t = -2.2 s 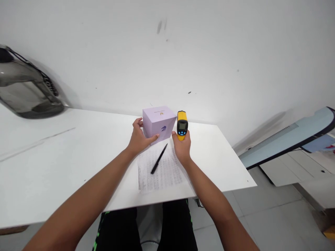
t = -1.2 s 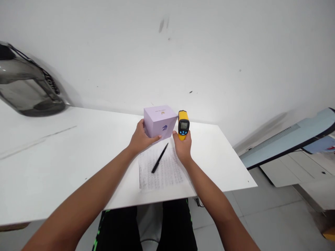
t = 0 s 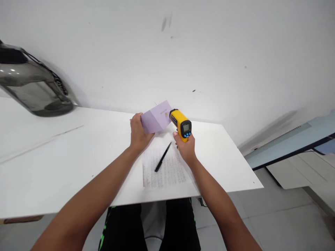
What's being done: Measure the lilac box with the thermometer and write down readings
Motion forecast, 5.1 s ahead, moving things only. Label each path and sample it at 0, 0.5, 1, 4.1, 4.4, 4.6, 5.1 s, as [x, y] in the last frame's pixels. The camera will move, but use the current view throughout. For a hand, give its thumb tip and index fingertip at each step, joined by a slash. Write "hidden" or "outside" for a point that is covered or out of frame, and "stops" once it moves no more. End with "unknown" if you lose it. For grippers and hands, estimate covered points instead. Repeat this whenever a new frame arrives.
yellow infrared thermometer: [182, 125] [179, 128] [179, 128] [184, 132] stops
black pen: [163, 157] [163, 157] [163, 157] [196, 144] stops
right hand: [174, 132]/[176, 131] [174, 138]/[174, 134] [173, 136]/[175, 134] [182, 144]/[187, 152] stops

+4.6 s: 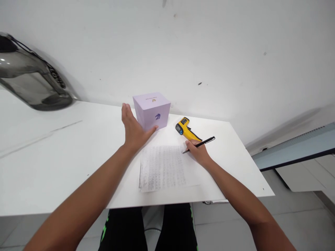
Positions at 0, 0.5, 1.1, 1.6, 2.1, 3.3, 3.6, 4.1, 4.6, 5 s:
lilac box: [152, 112] [152, 112] [152, 112] [152, 112] [152, 114] [157, 118] [158, 118] [158, 118] [156, 115] [156, 116]
yellow infrared thermometer: [186, 130] [186, 130] [186, 130] [186, 130] [186, 130] [169, 128] [170, 128] [168, 129] [174, 127] [172, 127]
black pen: [199, 144] [199, 145] [199, 145] [202, 147] [178, 157] [164, 168] stops
left hand: [160, 130]/[134, 105] [176, 152]/[179, 145] [179, 168]/[182, 150] [179, 167]/[180, 150] [162, 131]/[136, 108] [158, 125]/[153, 117] [158, 125]/[153, 118] [158, 125]/[153, 118] [159, 125]/[149, 117] [159, 125]/[149, 117]
right hand: [185, 141]/[187, 151] [184, 141]/[187, 152] [185, 141]/[188, 151] [188, 139]/[187, 149] [181, 152]/[173, 145] [162, 140]/[165, 135] [163, 139]/[165, 133] [162, 140]/[165, 135] [165, 140]/[172, 130] [166, 138]/[174, 127]

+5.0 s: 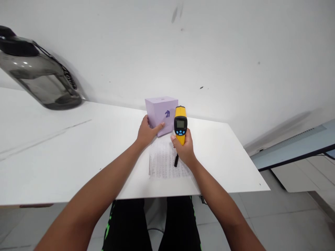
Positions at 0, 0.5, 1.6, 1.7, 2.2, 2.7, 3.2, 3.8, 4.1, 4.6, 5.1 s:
yellow infrared thermometer: [181, 125] [191, 129] stops
black pen: [176, 160] [176, 160] [191, 137] [207, 147] [204, 145] stops
left hand: [164, 124]/[154, 117] [164, 124]/[154, 117] [164, 125]/[154, 117] [165, 126]/[154, 117] [169, 131]/[156, 117] [168, 131]/[155, 117] [175, 135]/[162, 124] [187, 171]/[186, 145] stops
right hand: [172, 136]/[178, 126] [192, 136]/[194, 130] [187, 141]/[186, 141] [192, 140]/[192, 145] [188, 144]/[188, 152] stops

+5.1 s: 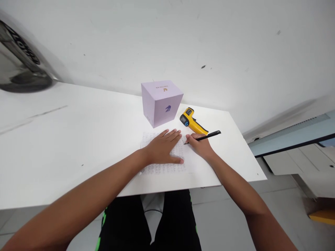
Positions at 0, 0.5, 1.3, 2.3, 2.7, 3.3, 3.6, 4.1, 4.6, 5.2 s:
yellow infrared thermometer: [191, 121] [191, 121] [191, 121] [187, 120] [187, 115] [180, 118] [181, 116] [189, 113] [187, 113] [190, 118]
black pen: [203, 137] [204, 137] [204, 136] [172, 151] stops
right hand: [186, 136]/[185, 144] [186, 135]/[186, 144] [186, 135]/[187, 144] [186, 126]/[191, 121] [174, 124]/[177, 122] [170, 130]/[171, 124] [171, 127]/[173, 123] [178, 124]/[184, 113] [178, 121]/[186, 112] [187, 124]/[193, 118]

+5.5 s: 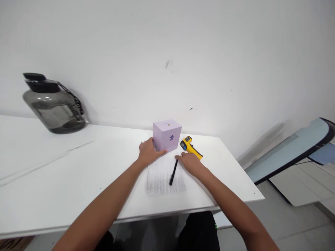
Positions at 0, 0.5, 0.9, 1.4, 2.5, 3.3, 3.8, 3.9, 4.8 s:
black pen: [174, 172] [202, 168] [200, 162] [198, 163] [198, 163] [199, 162] [200, 170] [193, 170] [176, 169]
right hand: [184, 158]/[177, 156] [188, 161]/[186, 162] [184, 161]/[186, 169] [183, 163]/[187, 171] [185, 162]/[189, 170] [185, 162]/[189, 170] [188, 159]/[188, 158] [188, 161]/[187, 156] [188, 149]/[191, 143]

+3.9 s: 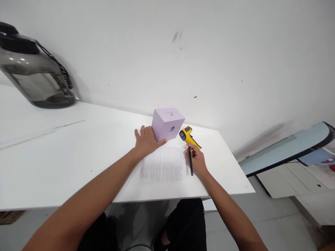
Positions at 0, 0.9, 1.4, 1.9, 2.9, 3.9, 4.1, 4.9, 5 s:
yellow infrared thermometer: [188, 137] [189, 131] [179, 133] [180, 133] [189, 132] [189, 136] [193, 143] stops
black pen: [191, 160] [173, 158] [173, 158] [173, 158] [173, 158] [173, 158] [173, 158] [201, 172] [197, 168]
left hand: [166, 140]/[152, 128] [165, 135]/[155, 127] [165, 134]/[155, 129] [166, 136]/[156, 131] [165, 133]/[154, 128] [163, 142]/[155, 130] [154, 150]/[146, 136] [152, 161]/[140, 138] [152, 160]/[141, 139]
right hand: [185, 151]/[185, 146] [187, 139]/[190, 133] [172, 143]/[173, 140] [174, 143]/[174, 138] [183, 135]/[187, 134] [184, 148]/[177, 141] [178, 151]/[173, 153] [188, 161]/[181, 166] [184, 162]/[178, 163]

